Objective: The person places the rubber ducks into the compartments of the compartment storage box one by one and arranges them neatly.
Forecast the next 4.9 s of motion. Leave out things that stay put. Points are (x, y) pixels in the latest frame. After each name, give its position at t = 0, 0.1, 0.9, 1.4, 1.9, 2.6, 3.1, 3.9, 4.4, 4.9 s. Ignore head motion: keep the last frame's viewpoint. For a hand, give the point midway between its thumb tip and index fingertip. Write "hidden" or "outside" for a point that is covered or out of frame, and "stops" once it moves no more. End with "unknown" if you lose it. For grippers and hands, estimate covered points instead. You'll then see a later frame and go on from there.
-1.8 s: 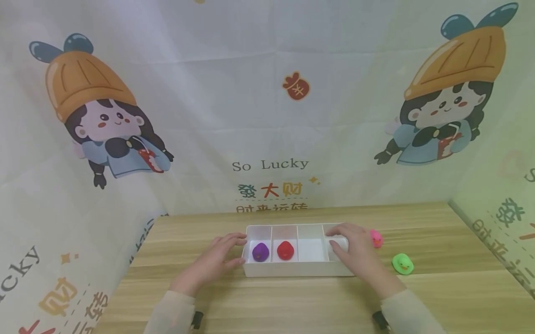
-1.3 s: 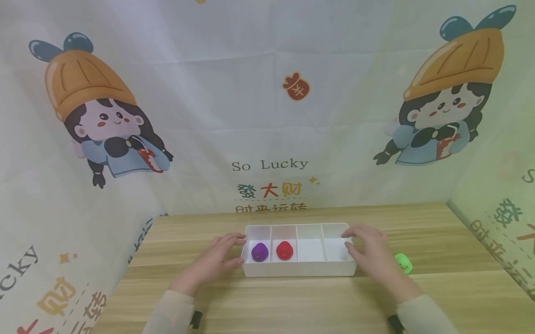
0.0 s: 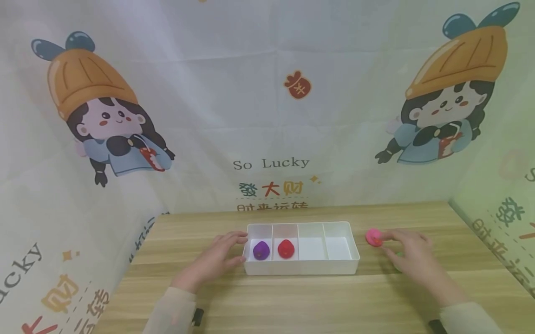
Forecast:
green rubber duck: (402, 263) (402, 263) (402, 263) (403, 262) (403, 263) (403, 264) (400, 260) (393, 255) (389, 253) (382, 248)
right hand: (366, 237) (367, 238) (380, 246) (382, 254) (384, 256) (386, 255) (384, 253) (378, 247) (374, 245) (367, 241)

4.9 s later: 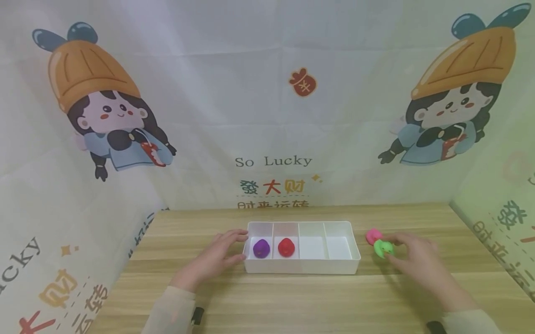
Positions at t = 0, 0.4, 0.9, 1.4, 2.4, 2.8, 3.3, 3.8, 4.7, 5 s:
green rubber duck: (384, 249) (378, 245) (374, 242) (367, 240) (350, 242) (342, 243) (332, 242) (322, 241) (315, 241) (315, 241)
right hand: (368, 241) (363, 240) (359, 235) (353, 234) (336, 236) (329, 236) (319, 236) (310, 235) (302, 235) (302, 235)

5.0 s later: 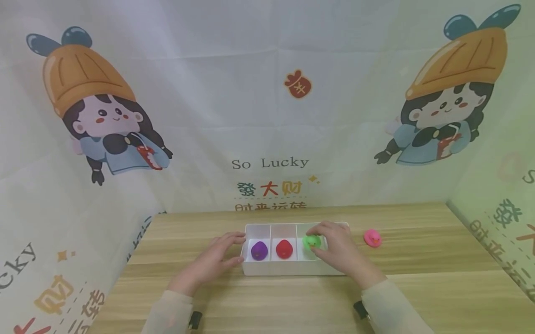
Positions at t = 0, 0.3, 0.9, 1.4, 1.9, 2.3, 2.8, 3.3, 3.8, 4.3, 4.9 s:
right hand: (299, 236) (299, 237) (298, 239) (296, 240) (296, 240) (296, 241) (295, 240) (297, 237) (308, 234) (318, 233) (330, 233)

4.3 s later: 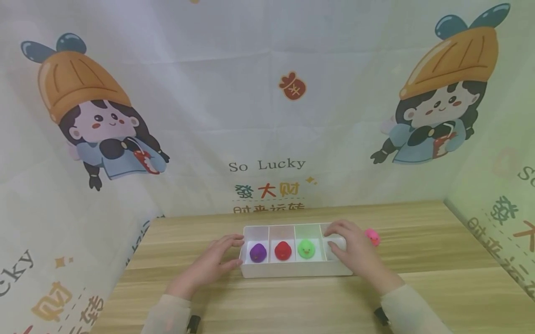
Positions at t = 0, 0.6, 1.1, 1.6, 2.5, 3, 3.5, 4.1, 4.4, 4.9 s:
right hand: (316, 234) (328, 234) (337, 230) (343, 230) (352, 233) (354, 233) (356, 232) (357, 232) (356, 231) (353, 227)

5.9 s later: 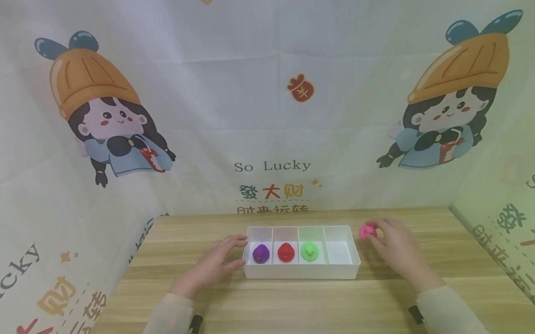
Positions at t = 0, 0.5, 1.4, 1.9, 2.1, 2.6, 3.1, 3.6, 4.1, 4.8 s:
pink rubber duck: (368, 232) (364, 229) (352, 231) (347, 234) (346, 236) (342, 240) (338, 243) (338, 244) (336, 247) (336, 250)
right hand: (353, 225) (350, 224) (339, 226) (333, 230) (332, 231) (328, 234) (324, 237) (324, 239) (322, 244) (322, 247)

